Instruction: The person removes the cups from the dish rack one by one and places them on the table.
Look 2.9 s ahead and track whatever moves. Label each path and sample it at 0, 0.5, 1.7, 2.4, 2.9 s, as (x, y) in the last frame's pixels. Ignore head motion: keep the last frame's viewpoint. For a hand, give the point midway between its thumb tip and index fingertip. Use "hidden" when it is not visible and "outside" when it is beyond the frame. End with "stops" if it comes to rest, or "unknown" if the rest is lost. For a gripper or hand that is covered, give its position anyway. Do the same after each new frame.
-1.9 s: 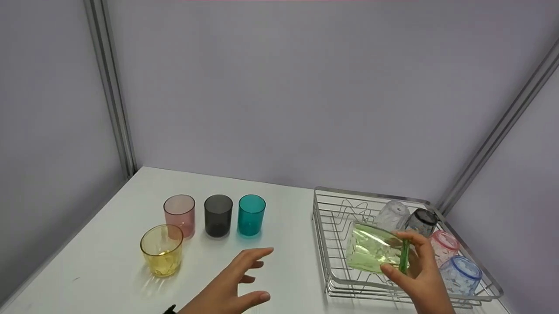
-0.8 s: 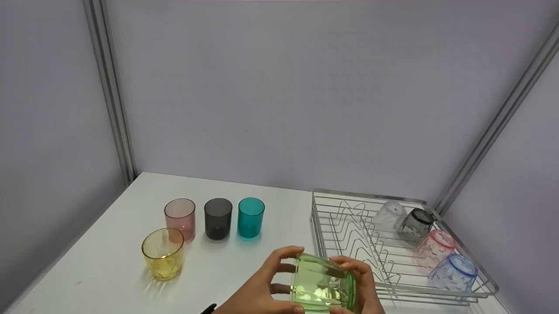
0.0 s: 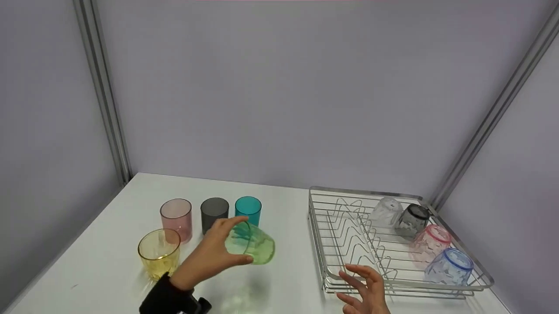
green faceted cup: (252, 242) (218, 245) (211, 249) stops
left hand: (251, 239) (227, 239) (221, 244) (252, 271) unknown

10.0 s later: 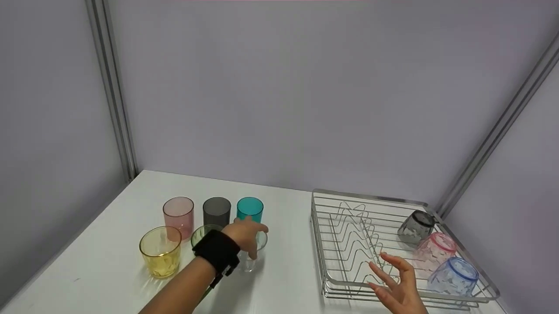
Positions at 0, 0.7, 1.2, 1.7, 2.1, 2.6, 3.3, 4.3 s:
blue faceted cup: (453, 277) (453, 277) (453, 277) (453, 277) (453, 277) (447, 276) (449, 274) (391, 241)
left hand: (261, 246) (262, 246) (274, 242) (270, 276) (261, 276) (258, 282) (254, 285) (270, 276)
right hand: (382, 267) (387, 269) (389, 267) (399, 255) (447, 236) (443, 256) (444, 259) (406, 236)

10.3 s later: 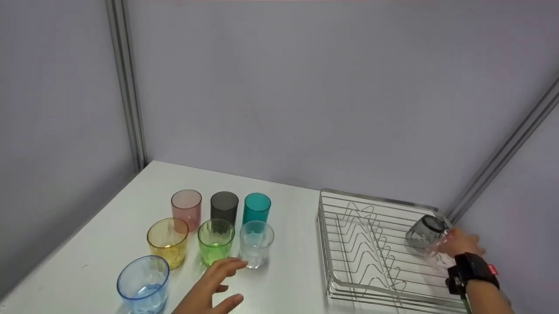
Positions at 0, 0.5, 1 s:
pink faceted cup: (437, 246) (435, 236) (395, 239)
left hand: (247, 275) (262, 271) (280, 266)

